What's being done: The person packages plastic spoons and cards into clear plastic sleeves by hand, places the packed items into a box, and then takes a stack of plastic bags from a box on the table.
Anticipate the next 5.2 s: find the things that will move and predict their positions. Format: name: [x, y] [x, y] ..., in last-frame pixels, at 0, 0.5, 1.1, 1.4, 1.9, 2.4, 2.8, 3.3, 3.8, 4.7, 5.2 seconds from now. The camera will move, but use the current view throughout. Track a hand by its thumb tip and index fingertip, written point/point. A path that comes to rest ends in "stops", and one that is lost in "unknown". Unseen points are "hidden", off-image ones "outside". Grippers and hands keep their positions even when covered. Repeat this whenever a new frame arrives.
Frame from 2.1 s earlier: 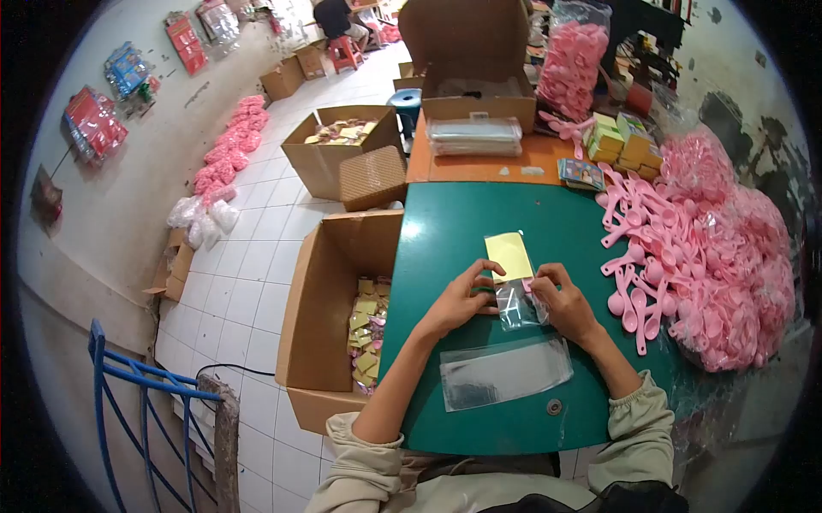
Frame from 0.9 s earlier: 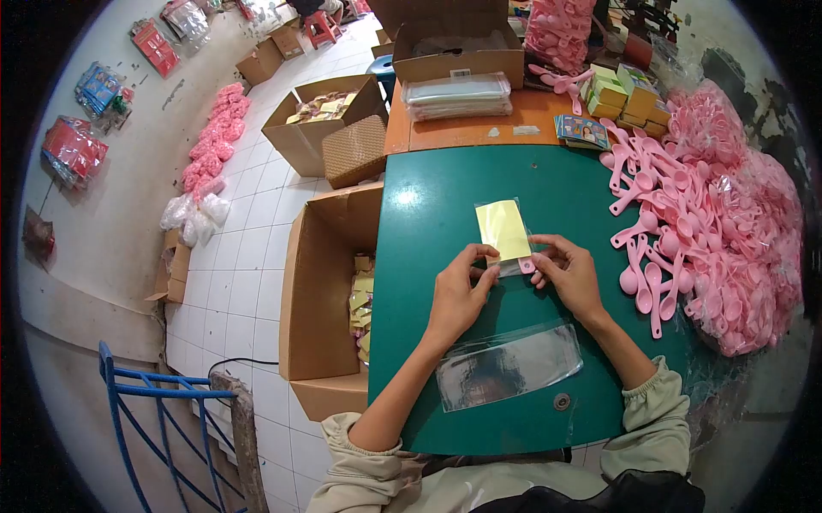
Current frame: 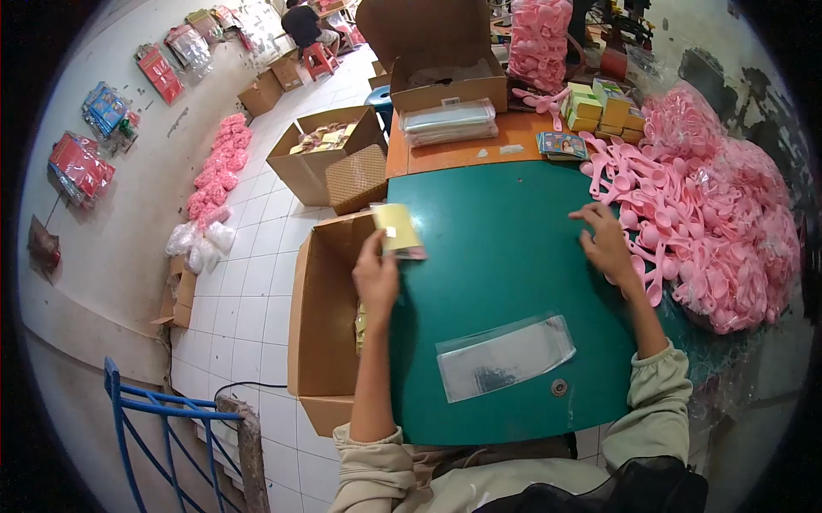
pink plastic spoon: hidden hidden [573, 249] [553, 275] [554, 273] [549, 281] [564, 262] [561, 266] [531, 292] [477, 294] [478, 293]
clear plastic sleeve: hidden [507, 357] [514, 328] [515, 333] [513, 320] [519, 289] [521, 297] [523, 297] [524, 294] [484, 267] [483, 261]
left hand: [390, 252]/[381, 231] [530, 332]/[523, 307] [514, 301]/[512, 291] [511, 290]/[510, 284] [500, 278]/[499, 273] [493, 268]/[491, 268] [510, 285]/[504, 267] [517, 288]/[514, 272] [518, 285]/[515, 268] [465, 250]/[489, 252] [468, 251]/[487, 256]
right hand: [586, 230]/[575, 214] [595, 225]/[594, 215] [601, 224]/[598, 217] [569, 247]/[570, 240] [571, 252]/[577, 242] [550, 261]/[555, 252] [589, 233]/[601, 227] [584, 238]/[600, 235] [553, 261]/[566, 260] [571, 135]/[580, 140] [586, 137]/[587, 130]

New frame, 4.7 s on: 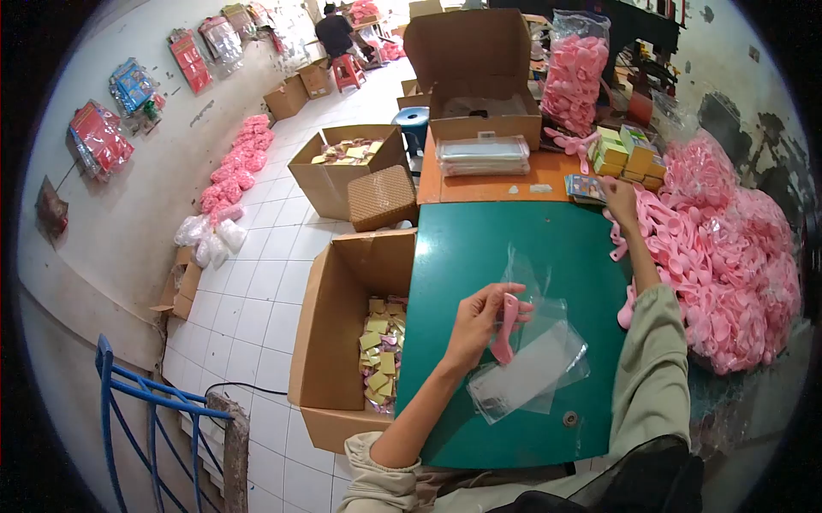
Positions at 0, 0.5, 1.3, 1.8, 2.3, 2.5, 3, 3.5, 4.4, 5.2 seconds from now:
pink plastic spoon: [507, 327] [508, 326] [526, 329] [515, 342] [527, 346] [540, 322] [541, 327] hidden hidden [539, 306]
clear plastic sleeve: [516, 303] [516, 296] [540, 326] [537, 332] [536, 332] [552, 311] [553, 318] [547, 294] [548, 294] [531, 300]
picture card with yellow back: [586, 186] [592, 183] [566, 317] [560, 316] [541, 320] [553, 305] [544, 309] [550, 273] [549, 274] [530, 285]
left hand: [501, 286]/[521, 288] [504, 287]/[519, 292] [526, 312]/[530, 307] [524, 314]/[528, 311] [516, 320]/[513, 286] [517, 312]/[511, 277] [517, 318]/[516, 289] [521, 320]/[509, 295] [526, 332]/[533, 295] [515, 310]/[516, 285]
right hand: [598, 181]/[605, 185] [613, 185]/[615, 177] [586, 310]/[592, 303] [577, 315]/[581, 307] [564, 313]/[566, 308] [575, 310]/[580, 314] [572, 317]/[567, 315] [548, 336]/[548, 320] [538, 337]/[541, 325] [581, 360]/[589, 347]

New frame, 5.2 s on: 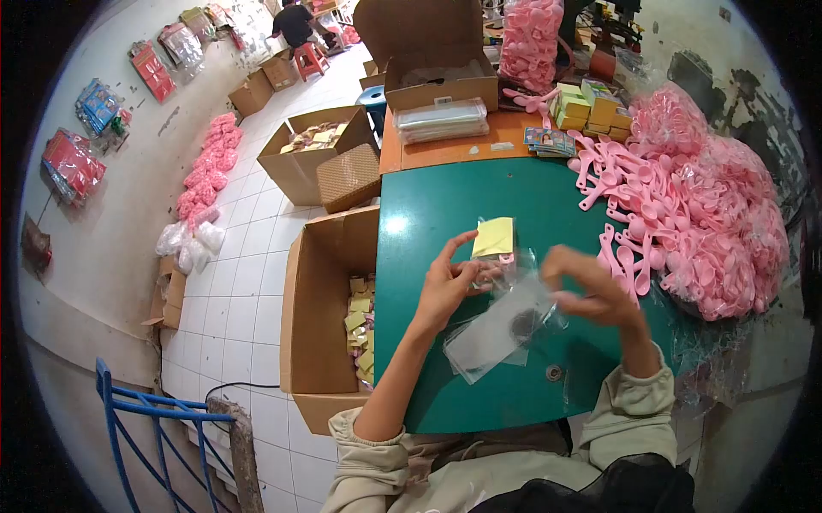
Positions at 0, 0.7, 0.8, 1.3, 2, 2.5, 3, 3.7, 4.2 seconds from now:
pink plastic spoon: [505, 258] [504, 256] [505, 253] [516, 263] [514, 274] [505, 275] [346, 276] hidden hidden
clear plastic sleeve: [496, 253] [492, 254] [492, 251] [498, 246] [494, 250] [489, 250] [337, 270] hidden hidden
picture card with yellow back: [493, 237] [491, 236] [488, 233] [496, 240] [493, 245] [488, 245] [334, 268] hidden hidden
pink plastic spoon: [606, 250] [606, 250] [606, 250] [606, 250] [606, 250] [606, 250] [606, 250] [604, 254] [561, 213]
left hand: [480, 264]/[479, 239] [475, 261]/[489, 253] [471, 262]/[486, 252] [488, 276]/[483, 272] [485, 269]/[478, 267] [476, 269]/[467, 243] [326, 265]/[315, 259] [505, 271]/[502, 255] [506, 263]/[502, 252]
right hand: [550, 305]/[558, 292] [520, 269]/[518, 248] [517, 263]/[517, 251] [524, 267]/[526, 261] [518, 261]/[525, 260] [519, 258]/[514, 250] [741, 230]/[742, 218] [606, 243]/[610, 229] [577, 186]/[576, 177]

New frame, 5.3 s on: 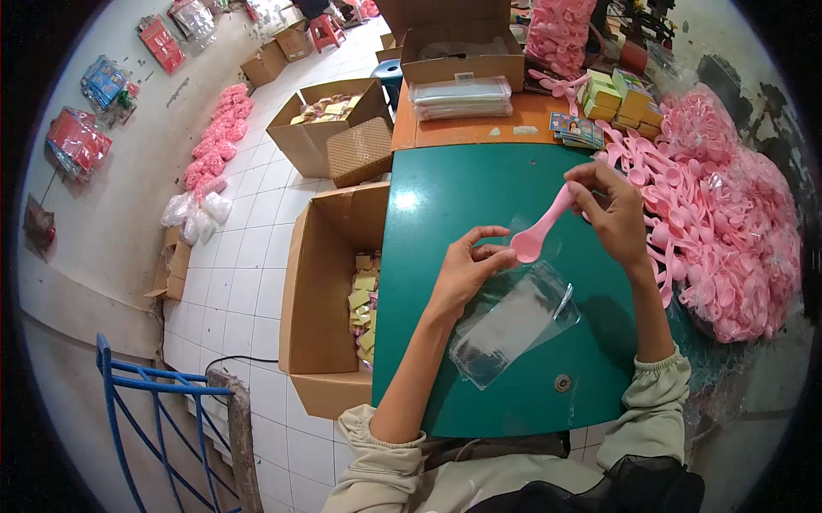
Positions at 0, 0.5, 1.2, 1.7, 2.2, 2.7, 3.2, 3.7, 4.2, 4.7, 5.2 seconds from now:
pink plastic spoon: [543, 224] [525, 244] [484, 278] [485, 284] [499, 278] [524, 287] [532, 250] [509, 240] [510, 244] [512, 248] [513, 252]
clear plastic sleeve: [516, 256] [522, 247] [490, 247] [503, 247] [517, 260] [528, 272] [539, 234] [501, 228] stops
picture card with yellow back: hidden hidden [573, 126] [597, 129] [560, 245] [542, 259] [527, 224] [503, 204] [501, 206] [502, 215] [500, 216]
left hand: [514, 251]/[506, 235] [505, 241]/[518, 250] [468, 220]/[488, 220] [483, 226]/[501, 222] [516, 249]/[527, 247] [527, 268]/[514, 222] [499, 252]/[488, 209] [492, 258]/[467, 227] [484, 259]/[479, 231] [492, 247]/[489, 231] [486, 256]/[495, 234]
right hand: [574, 186]/[570, 179] [553, 201]/[554, 202] [583, 121]/[594, 128] [613, 126]/[616, 120] [586, 235]/[588, 224] [564, 256]/[568, 239] [559, 230]/[572, 228] [527, 270]/[521, 246] [508, 267]/[510, 257] [503, 280]/[507, 270] [666, 251]/[666, 237]

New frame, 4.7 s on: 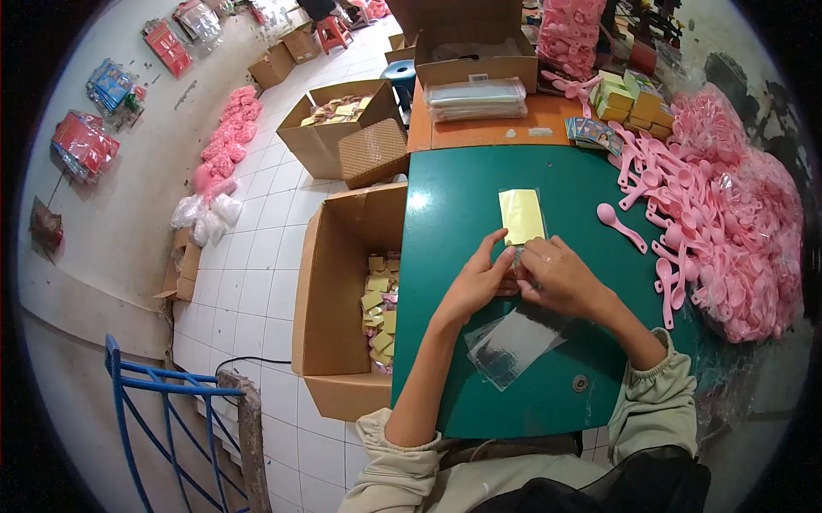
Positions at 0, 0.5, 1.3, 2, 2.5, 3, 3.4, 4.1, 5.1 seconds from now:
picture card with yellow back: [521, 217] [520, 218] [522, 222] [524, 222] [522, 221] [521, 227] [518, 228] [509, 228] hidden
left hand: [513, 249]/[509, 233] [507, 258]/[515, 236] [516, 261]/[525, 246] [520, 258]/[529, 245] [515, 264]/[515, 254] [517, 262]/[503, 262] [512, 264]/[504, 253] [498, 261]/[491, 235] [536, 255]/[532, 250]
right hand: [523, 282]/[527, 272] [682, 253]/[681, 239] [737, 184]/[745, 189] [675, 199]/[675, 181] [549, 262]/[552, 250] [547, 254]/[551, 255] [544, 255]/[546, 244] [543, 259]/[537, 239] [564, 262]/[560, 247]

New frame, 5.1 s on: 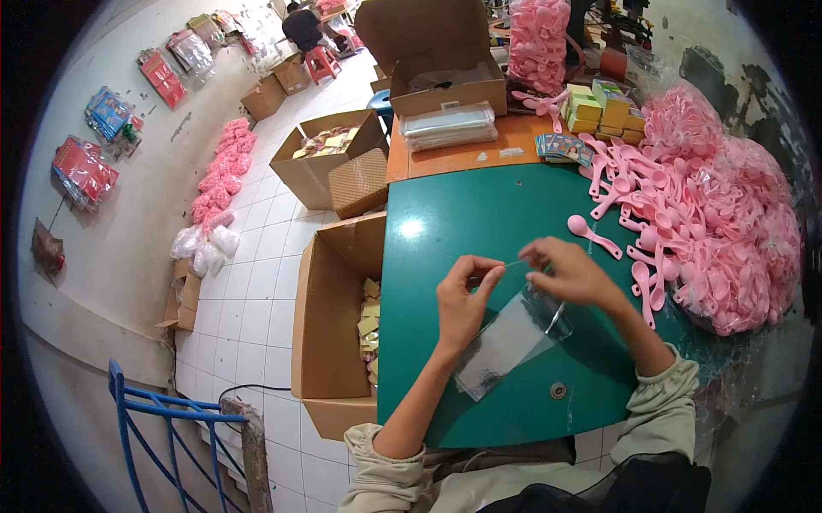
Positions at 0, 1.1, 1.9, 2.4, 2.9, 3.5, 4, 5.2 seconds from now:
pink plastic spoon: [593, 236] [596, 215] [559, 270] [554, 267] [553, 268] [552, 267] [548, 273] [542, 282]
clear plastic sleeve: [511, 341] [514, 321] [503, 309] [504, 305] [507, 307] [509, 303] [508, 303] [511, 309]
left hand: [500, 271]/[497, 267] [509, 294]/[506, 274] [492, 282]/[488, 255] [516, 292]/[506, 264] [516, 295]/[510, 269] [515, 290]/[507, 266] [517, 291]/[513, 269] [514, 293]/[516, 297]
right hand: [529, 275]/[525, 261] [616, 223]/[612, 206] [570, 253]/[573, 240] [579, 244]/[588, 228] [576, 248]/[590, 237] [580, 247]/[594, 240] [574, 254]/[588, 246] [565, 259]/[577, 252]

